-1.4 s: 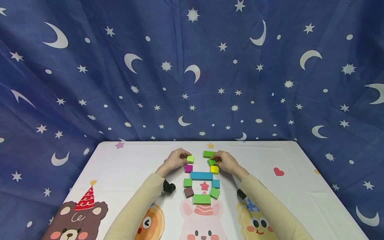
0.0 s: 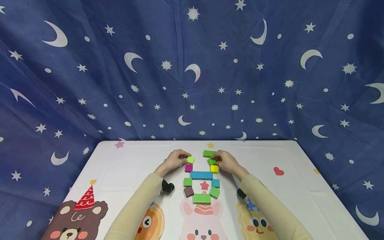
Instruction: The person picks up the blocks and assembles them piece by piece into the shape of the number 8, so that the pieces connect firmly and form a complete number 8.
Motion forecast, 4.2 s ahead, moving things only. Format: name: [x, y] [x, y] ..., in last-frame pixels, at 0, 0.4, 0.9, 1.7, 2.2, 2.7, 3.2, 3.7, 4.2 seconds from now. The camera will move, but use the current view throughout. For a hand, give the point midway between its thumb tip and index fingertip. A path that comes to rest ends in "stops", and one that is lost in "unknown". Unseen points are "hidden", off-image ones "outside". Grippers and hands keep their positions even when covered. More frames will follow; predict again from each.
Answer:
right hand: [214, 161] [214, 161] [214, 161] [213, 161] [214, 161] [213, 160] [214, 158] [215, 153] [209, 150]

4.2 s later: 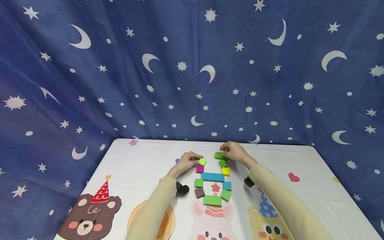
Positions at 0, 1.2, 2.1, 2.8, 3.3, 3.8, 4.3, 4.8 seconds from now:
green rectangular block: [221, 156] [221, 156] [220, 156] [219, 155] [217, 154] [214, 155] [212, 156] [211, 157]
right hand: [221, 152] [219, 155] [218, 155] [217, 154] [214, 154] [211, 154] [209, 156] [209, 156]

